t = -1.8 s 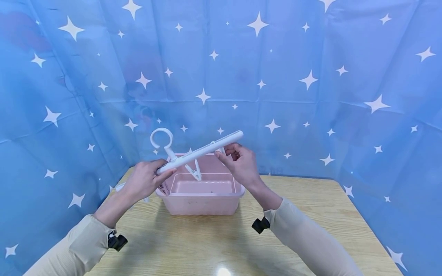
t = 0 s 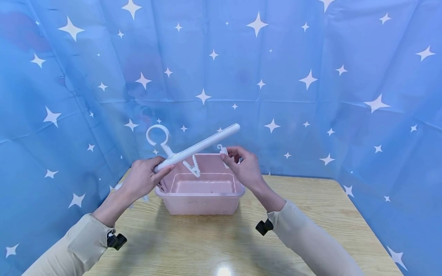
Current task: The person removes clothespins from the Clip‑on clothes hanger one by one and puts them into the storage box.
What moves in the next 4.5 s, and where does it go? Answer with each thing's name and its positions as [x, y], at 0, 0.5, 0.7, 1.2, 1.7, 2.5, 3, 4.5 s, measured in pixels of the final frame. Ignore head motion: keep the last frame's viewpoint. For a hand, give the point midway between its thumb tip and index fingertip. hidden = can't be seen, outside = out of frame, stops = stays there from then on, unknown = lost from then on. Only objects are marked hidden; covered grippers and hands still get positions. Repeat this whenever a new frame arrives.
white clothespin: [224, 153] [225, 154] [226, 155] [226, 157] [226, 159] [226, 163] [225, 166] hidden
right hand: [228, 154] [229, 155] [229, 156] [230, 157] [231, 160] [231, 163] [231, 163] [224, 161]

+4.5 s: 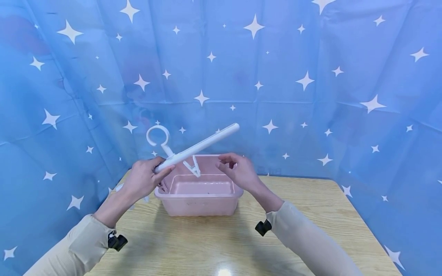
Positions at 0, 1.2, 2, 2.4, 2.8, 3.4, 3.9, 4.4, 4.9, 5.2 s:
right hand: [222, 161] [217, 161] [211, 160] [208, 160] [206, 160] [202, 161] [202, 162] [201, 164] [203, 162] [205, 161]

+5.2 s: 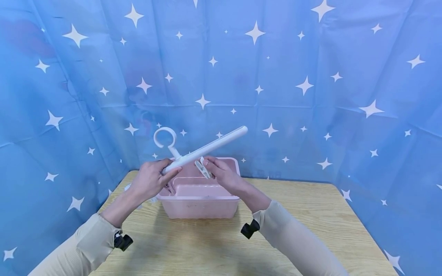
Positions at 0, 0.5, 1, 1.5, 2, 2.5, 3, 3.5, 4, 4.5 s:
white clothespin: [203, 169] [205, 167] [205, 165] [205, 165] [205, 164] [206, 163] [205, 160] [206, 158] [207, 159] [211, 161]

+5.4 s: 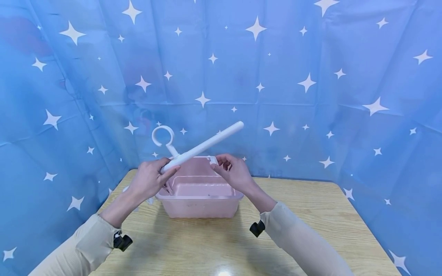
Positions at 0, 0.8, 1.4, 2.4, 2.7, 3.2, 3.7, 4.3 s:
white clothespin: [213, 162] [215, 164] [215, 167] [216, 171] [216, 173] hidden hidden hidden
right hand: [217, 163] [219, 167] [219, 171] [220, 175] [221, 175] [221, 173] [219, 173] [217, 174]

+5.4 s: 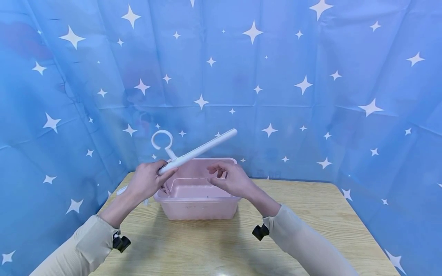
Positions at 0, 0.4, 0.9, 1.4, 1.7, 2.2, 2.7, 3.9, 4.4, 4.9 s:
white clip-on clothes hanger: [175, 163] [176, 163] [176, 164] [177, 165] [178, 165] [178, 168] [181, 170] [186, 174] stops
left hand: [178, 171] [178, 171] [177, 173] [178, 174] [178, 174] [179, 176] [181, 179] [185, 181] stops
right hand: [213, 175] [212, 175] [213, 173] [214, 169] [215, 166] [217, 162] [218, 160] [218, 163] [218, 170] [220, 174]

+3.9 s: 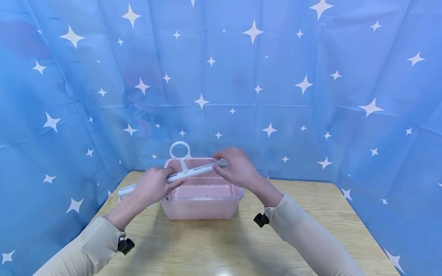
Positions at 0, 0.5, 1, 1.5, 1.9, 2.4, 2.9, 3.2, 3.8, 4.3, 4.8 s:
white clip-on clothes hanger: [186, 174] [187, 174] [188, 175] [190, 174] [193, 172] [201, 165] [208, 159] [210, 155] [214, 152] stops
left hand: [185, 181] [186, 181] [186, 182] [189, 176] [189, 173] [187, 171] [185, 171] [183, 171] [174, 166] [163, 162] [156, 151]
right hand: [218, 163] [219, 170] [220, 174] [221, 172] [224, 169] [230, 166] [236, 164] [239, 161] [242, 158] stops

